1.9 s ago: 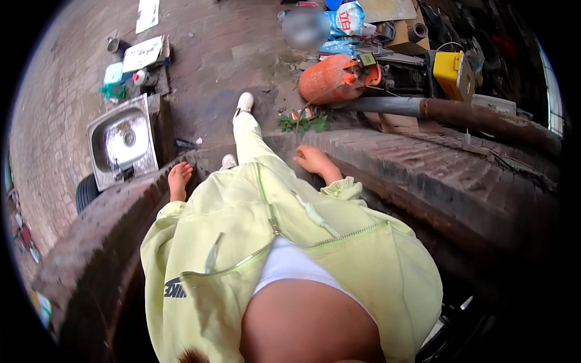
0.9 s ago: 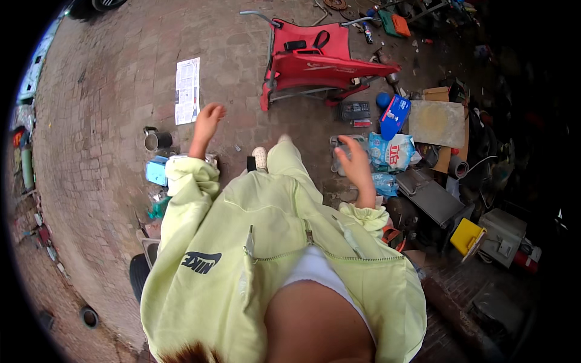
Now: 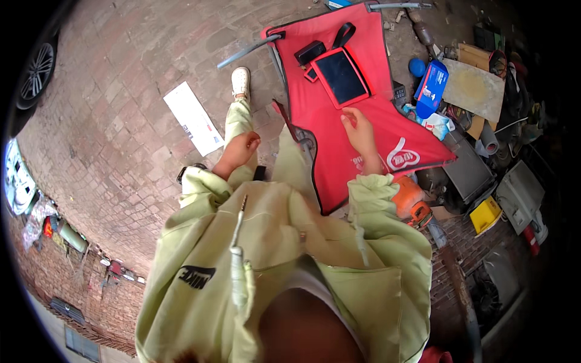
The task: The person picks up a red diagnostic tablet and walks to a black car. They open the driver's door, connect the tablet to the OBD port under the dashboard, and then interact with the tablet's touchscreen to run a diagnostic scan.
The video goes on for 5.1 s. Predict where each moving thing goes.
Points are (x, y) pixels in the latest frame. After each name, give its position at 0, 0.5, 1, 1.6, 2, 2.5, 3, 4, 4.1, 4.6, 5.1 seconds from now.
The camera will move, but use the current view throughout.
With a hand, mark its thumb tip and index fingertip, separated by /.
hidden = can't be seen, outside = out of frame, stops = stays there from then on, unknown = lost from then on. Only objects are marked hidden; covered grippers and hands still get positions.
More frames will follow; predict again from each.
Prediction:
red diagnostic tablet: (340, 78) (340, 81) (338, 75) (209, 58) (216, 57) (162, 54) (58, 53) hidden hidden hidden hidden
black OBD cable with yellow plug and red adapter: (342, 37) (342, 37) (342, 37) (332, 52) (338, 63) (363, 84) hidden hidden hidden hidden hidden
left hand: (258, 141)/(258, 139) (261, 103)/(262, 103) (315, 81)/(314, 95) (187, 73)/(183, 73) (200, 82)/(194, 85) (135, 88)/(137, 85) unknown
right hand: (342, 117)/(345, 109) (349, 97)/(352, 106) (344, 84)/(349, 88) (317, 70)/(332, 72) (327, 78)/(333, 81) (372, 69)/(375, 70) unknown

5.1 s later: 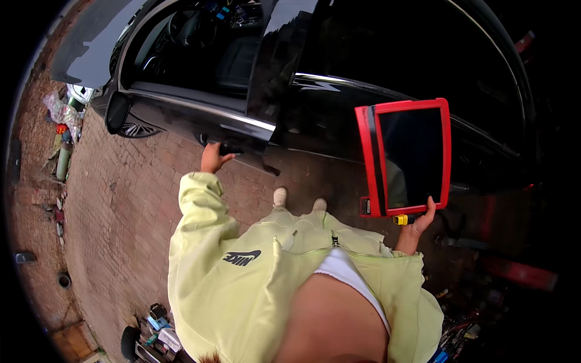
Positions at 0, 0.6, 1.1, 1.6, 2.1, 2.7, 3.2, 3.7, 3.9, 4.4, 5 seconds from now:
red diagnostic tablet: (406, 158) (346, 132) (312, 151) (262, 191) (226, 142) (161, 113) (219, 162) (231, 145) (237, 123) (275, 65) (271, 66)
black OBD cable with yellow plug and red adapter: (409, 219) (383, 187) (373, 195) (338, 254) (282, 182) (246, 131) (249, 175) (262, 149) (278, 121) (296, 100) (264, 113)
black car driver's door: (200, 113) (153, 191) (148, 222) (140, 238) (135, 221) stops
left hand: (234, 156)/(221, 148) (152, 288)/(147, 275) outside/(145, 357) outside (113, 267)/(113, 258) (97, 128)/(92, 114) (194, 151)/(196, 145) (203, 147)/(206, 139) (211, 132)/(213, 127) (259, 66)/(254, 61) (246, 119)/(254, 119)
right hand: (431, 197)/(426, 188) (395, 157)/(383, 149) (372, 154)/(359, 148) (335, 202)/(323, 199) (269, 121)/(264, 129) (240, 87)/(235, 92) (246, 140)/(247, 146) (265, 124)/(265, 130) (280, 107)/(277, 113) (292, 102)/(288, 111) (251, 122)/(248, 124)

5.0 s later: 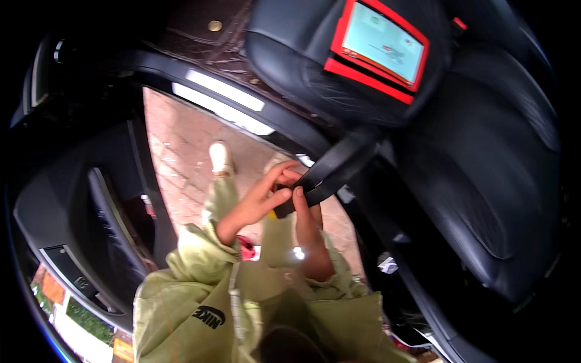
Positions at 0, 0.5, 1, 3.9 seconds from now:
black OBD cable with yellow plug and red adapter: (325, 174) (215, 69) (204, 44) (175, 7)
left hand: (291, 189)/(300, 163) (194, 94)/(192, 89) (203, 47)/(198, 33) (191, 67)/(190, 59)
right hand: (297, 189)/(287, 174) (197, 95)/(204, 94) (204, 50)/(200, 46) (182, 9)/outside

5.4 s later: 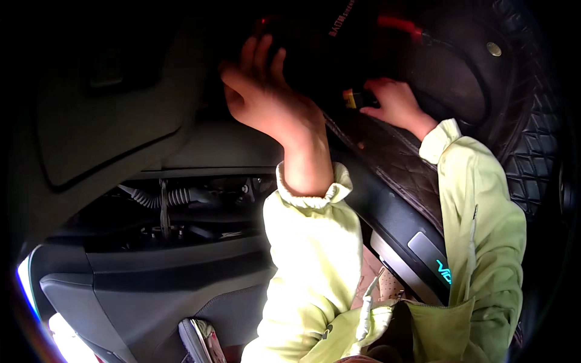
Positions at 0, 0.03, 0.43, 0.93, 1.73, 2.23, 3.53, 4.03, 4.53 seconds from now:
black OBD cable with yellow plug and red adapter: (363, 98) (365, 96) (358, 94) (392, 138) (408, 140) (410, 142) (402, 121) stops
left hand: (219, 66)/(234, 51) (222, 63)/(242, 49) (231, 65)/(250, 51) (229, 89)/(246, 81) (227, 89)/(239, 77) (223, 75)/(250, 52) (375, 174)/(375, 171) (362, 175)/(360, 166) (350, 173)/(345, 159)
right hand: (365, 107)/(368, 88) (367, 107)/(369, 87) (360, 109)/(365, 84) (398, 145)/(402, 126) (420, 149)/(421, 135) (424, 149)/(424, 136) (292, 93)/(295, 59) (235, 64)/(250, 41) (241, 56)/(246, 51)

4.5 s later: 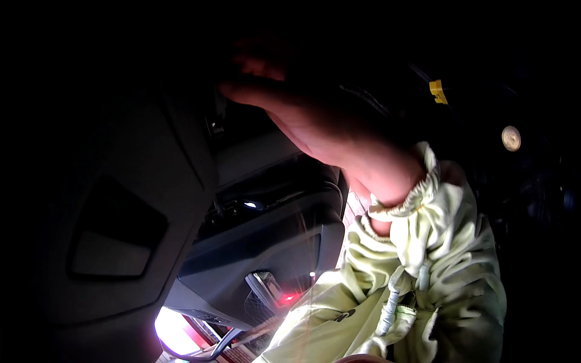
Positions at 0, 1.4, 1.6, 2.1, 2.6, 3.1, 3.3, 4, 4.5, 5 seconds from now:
black OBD cable with yellow plug and red adapter: (447, 92) (447, 92) (447, 92) (447, 92) (449, 99) (295, 143) (289, 137) (284, 151) (260, 108) (247, 108)
left hand: (383, 158)/(379, 142) (253, 125)/(236, 120) (261, 125)/(245, 122) (268, 138)/(245, 137) (452, 113)/(437, 70) (344, 135)/(290, 107) (337, 138)/(240, 111) (315, 145)/(277, 114) (251, 122)/(290, 119) (247, 127)/(279, 98)
right hand: (222, 91)/(229, 51) (228, 91)/(225, 58) (236, 103)/(232, 59) (260, 87)/(263, 74) (311, 21)/outside (320, 41)/(337, 14) (340, 138)/(336, 114) (327, 140)/(319, 134) (333, 155)/(367, 161) (325, 153)/(362, 152)

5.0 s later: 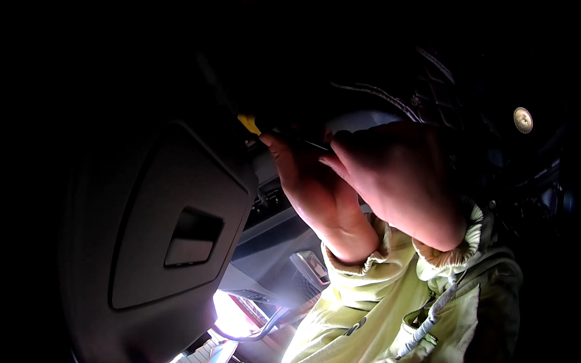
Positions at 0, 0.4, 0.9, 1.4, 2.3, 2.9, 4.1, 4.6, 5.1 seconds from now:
black OBD cable with yellow plug and red adapter: (267, 128) (261, 133) (257, 133) (262, 133) (375, 123) (375, 123) hidden hidden hidden
left hand: (268, 145)/(288, 120) (262, 150)/(281, 126) (284, 145)/(299, 125) (359, 144)/(359, 132) (462, 120)/(455, 125) (455, 137)/(452, 136) (431, 103)/(427, 85) (435, 231)/(440, 225) (399, 304)/(404, 302)
right hand: (324, 162)/(352, 157) (322, 174)/(341, 165) (290, 163)/(303, 141) (287, 156)/(304, 122) (514, 178)/(528, 147) (505, 174)/(523, 165) (446, 272)/(453, 275) unknown

